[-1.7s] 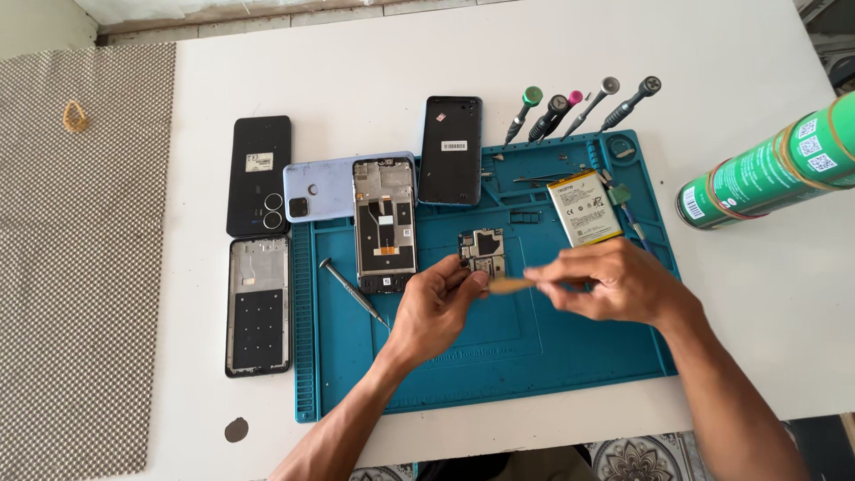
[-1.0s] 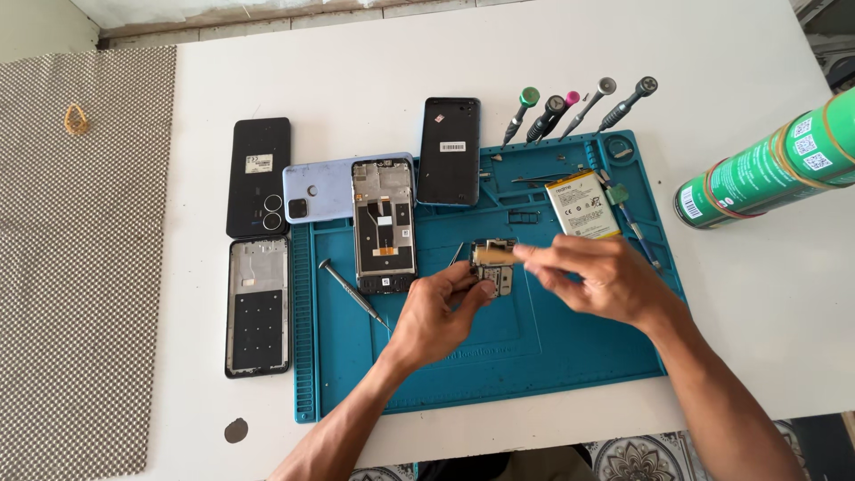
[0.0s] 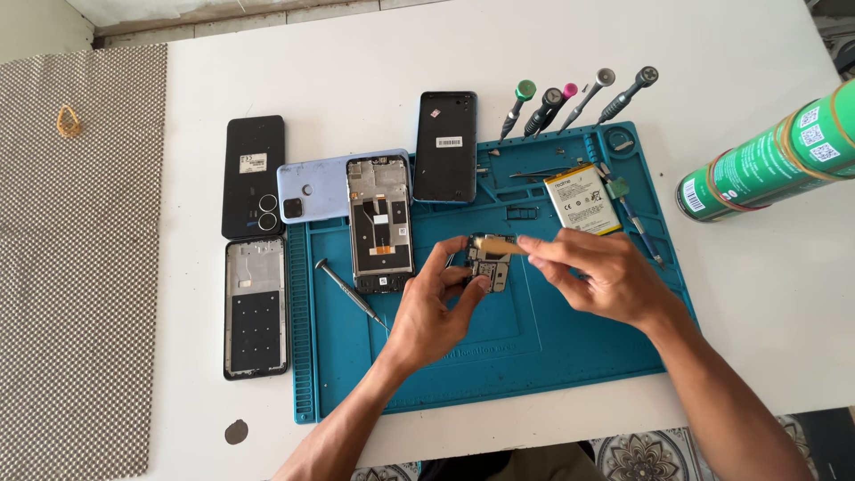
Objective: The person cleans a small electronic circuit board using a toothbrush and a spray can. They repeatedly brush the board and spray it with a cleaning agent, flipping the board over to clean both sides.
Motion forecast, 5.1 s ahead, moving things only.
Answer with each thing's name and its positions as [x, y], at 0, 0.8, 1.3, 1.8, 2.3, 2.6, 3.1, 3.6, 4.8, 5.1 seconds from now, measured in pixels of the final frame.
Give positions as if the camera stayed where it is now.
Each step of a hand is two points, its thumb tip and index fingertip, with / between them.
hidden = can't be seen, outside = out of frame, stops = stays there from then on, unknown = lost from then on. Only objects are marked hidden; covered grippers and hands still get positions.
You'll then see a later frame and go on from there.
small circuit board: [489, 263] [477, 252] [467, 243] [461, 243] [468, 242] [476, 249] [502, 248] [513, 229] [509, 243] [505, 252]
wooden toothbrush: [518, 249] [527, 269] [538, 268] [614, 187] [607, 211] [602, 199] stops
left hand: [483, 284]/[468, 245] [474, 273]/[479, 263] [462, 264]/[472, 252] [466, 259]/[468, 257] [471, 270]/[476, 253] [478, 278]/[480, 264] [480, 278]/[474, 241] [460, 253]/[429, 206] [473, 267]/[467, 233] [469, 263]/[471, 244]
right hand: [535, 265]/[520, 246] [541, 281]/[525, 274] [556, 277]/[540, 271] [608, 201]/[613, 185] [589, 215]/[604, 199] [527, 253]/[517, 238] [513, 260]/[512, 216] [534, 240]/[545, 209] [534, 248]/[539, 225] [526, 254]/[527, 230]

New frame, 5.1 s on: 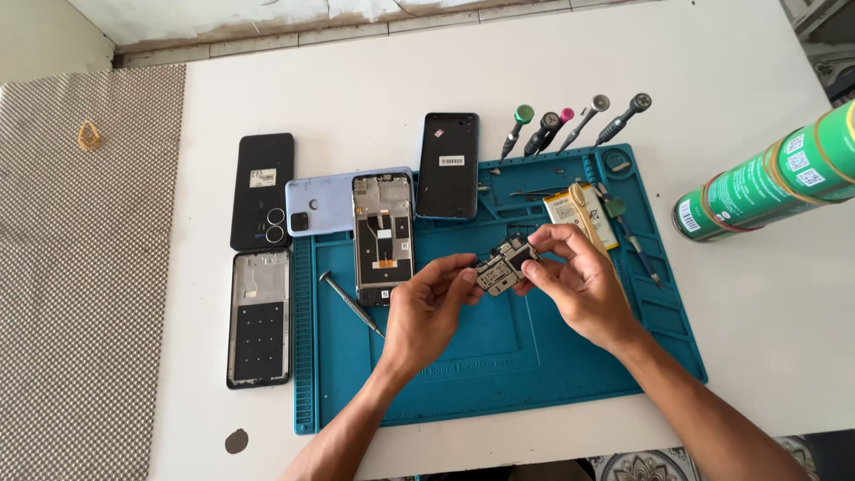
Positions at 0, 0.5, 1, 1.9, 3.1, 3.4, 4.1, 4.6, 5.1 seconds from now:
left hand: [470, 276]/[473, 257] [469, 270]/[473, 256] [468, 271]/[475, 261] [476, 279]/[477, 259] [475, 276]/[479, 263] [475, 277]/[477, 264] [471, 279]/[472, 257] [480, 284]/[474, 262] [486, 290]/[475, 251]
right hand: [528, 268]/[529, 244] [529, 268]/[528, 246] [530, 265]/[529, 242] [537, 263]/[533, 243] [531, 255]/[514, 255] [526, 263]/[514, 256] [524, 276]/[511, 263] [526, 277]/[517, 230] [522, 272]/[521, 234]

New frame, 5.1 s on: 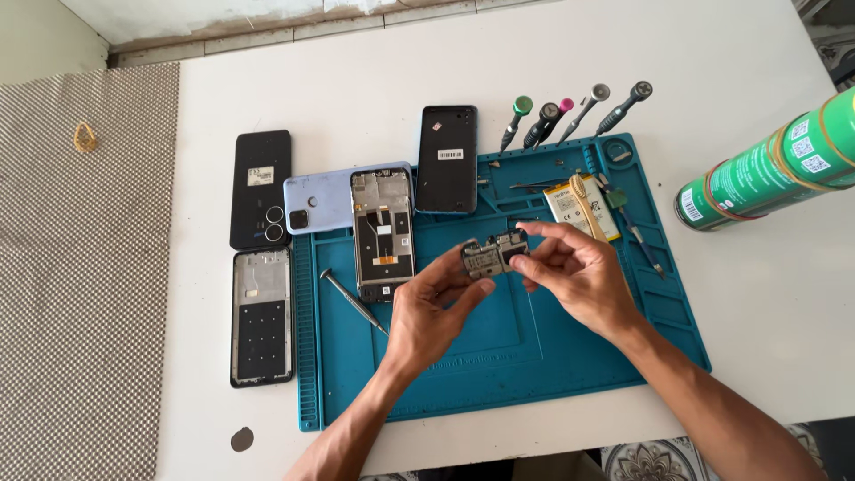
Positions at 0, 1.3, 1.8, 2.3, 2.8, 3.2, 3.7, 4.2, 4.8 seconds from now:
small circuit board: [494, 255] [492, 252] [491, 249] [495, 249] [493, 251] [495, 247] [488, 251] [478, 247] [500, 260]
left hand: [484, 286]/[472, 247] [472, 270]/[474, 251] [478, 273]/[478, 250] [472, 268]/[478, 256] [484, 275]/[479, 270] [474, 267]/[481, 254] [465, 257]/[493, 255] [477, 261]/[477, 251] [498, 262]/[490, 238]
right hand: [520, 267]/[518, 229] [509, 280]/[513, 221] [523, 263]/[512, 219] [520, 267]/[512, 220] [522, 264]/[512, 225] [527, 258]/[519, 221] [516, 290]/[502, 270] [573, 226]/[579, 217] [559, 247]/[557, 213]

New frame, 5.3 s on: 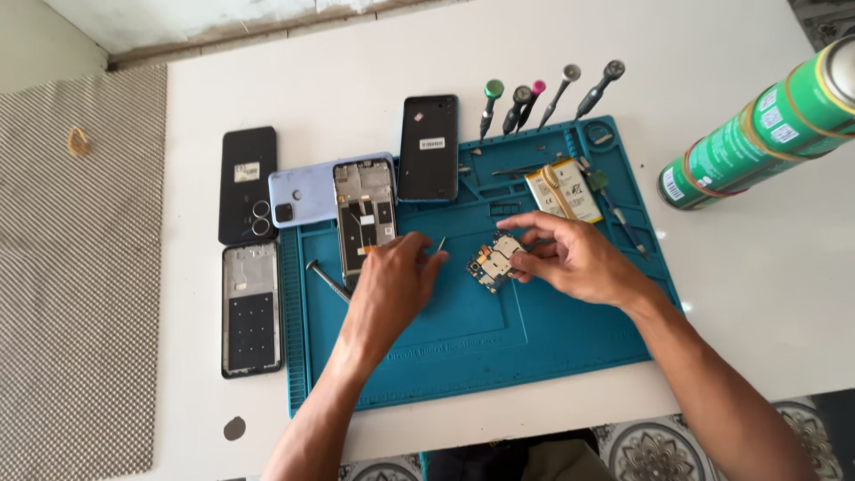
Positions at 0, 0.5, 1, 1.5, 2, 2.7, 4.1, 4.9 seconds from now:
small circuit board: [496, 262] [467, 277] [465, 277] [466, 278] [464, 270] [465, 277] [470, 267] [470, 259]
metal tweezers: [440, 247] [441, 257] [437, 272] [415, 260] [420, 271] [425, 275] [433, 262] [432, 262]
left hand: [441, 255]/[429, 247] [444, 260]/[453, 256] [450, 277]/[457, 258] [427, 261]/[429, 243] [430, 271]/[434, 257] [448, 273]/[444, 263] [468, 268]/[453, 267] [468, 268]/[459, 263]
right hand: [514, 264]/[498, 231] [482, 267]/[474, 230] [484, 256]/[483, 247] [471, 305]/[456, 245] [474, 302]/[467, 234] [473, 268]/[473, 261] [488, 270]/[478, 241] [484, 268]/[477, 235]

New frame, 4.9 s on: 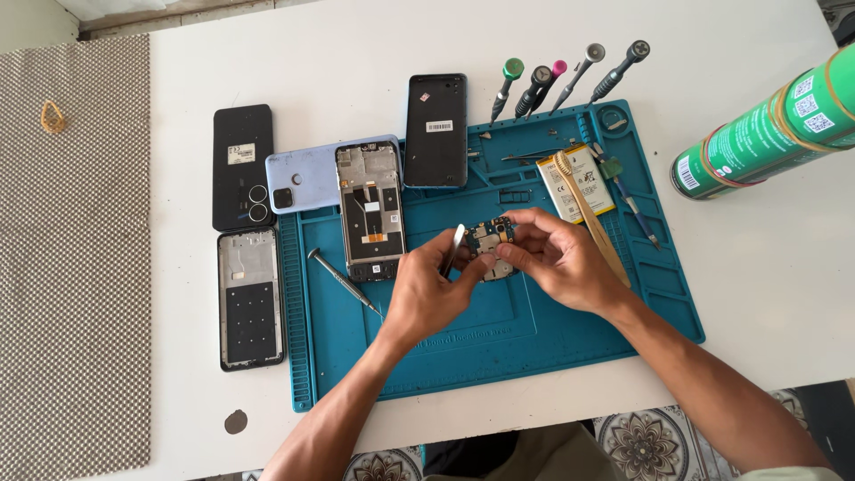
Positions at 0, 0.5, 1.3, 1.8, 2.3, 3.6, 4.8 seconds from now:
small circuit board: [490, 249] [492, 245] [490, 259] [483, 265] [463, 246] [454, 232] [465, 241]
metal tweezers: [452, 251] [454, 249] [445, 228] [441, 234] [439, 228] [419, 223] [434, 234]
left hand: [489, 258]/[478, 252] [487, 252]/[476, 261] [446, 223]/[467, 224] [485, 256]/[442, 240] [481, 272]/[435, 240] [472, 258]/[421, 229] [480, 270]/[437, 223]
right hand: [504, 258]/[497, 223] [505, 255]/[498, 221] [501, 265]/[493, 228] [516, 245]/[499, 227] [540, 264]/[521, 259] [515, 288]/[519, 282] [559, 200]/[567, 201]

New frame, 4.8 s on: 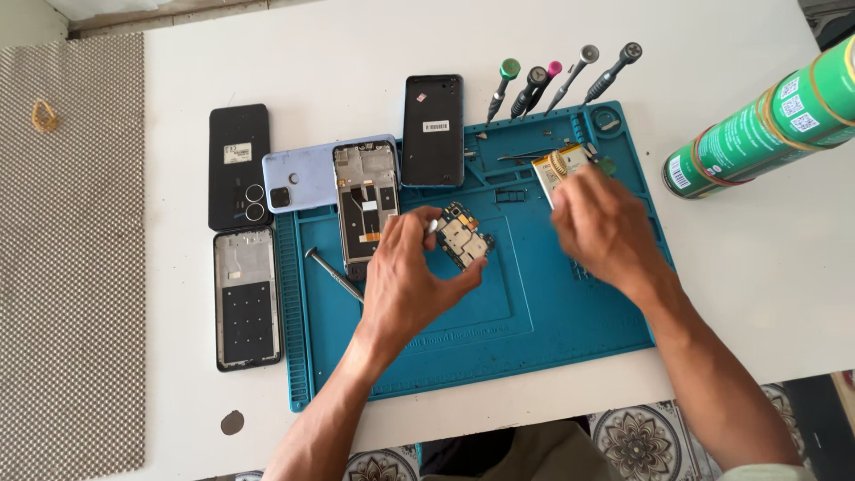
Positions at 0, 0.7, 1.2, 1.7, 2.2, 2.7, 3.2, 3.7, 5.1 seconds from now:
small circuit board: [462, 237] [508, 210] [491, 235] [455, 249] [468, 225] [493, 199] [507, 181] [513, 176] [471, 161]
green spray can: [767, 130] [767, 130] [767, 130] [767, 130] [804, 132] [623, 301] [624, 320] [609, 336] [796, 125]
metal tweezers: [432, 230] [455, 242] hidden hidden hidden hidden hidden hidden [447, 304]
left hand: [477, 266]/[434, 219] [450, 256]/[437, 222] [495, 251]/[474, 209] [455, 262]/[450, 229] [477, 243]/[457, 189] [476, 177]/[507, 144] [478, 149]/[526, 134] [478, 144]/[530, 129] [453, 136]/[488, 117]
right hand: [555, 197]/[563, 198] [530, 228]/[516, 197] [519, 241]/[511, 197] [662, 158]/[784, 122] [789, 107]/outside [571, 270]/[614, 175] [567, 274]/[603, 179] [550, 303]/[580, 208] [773, 116]/outside

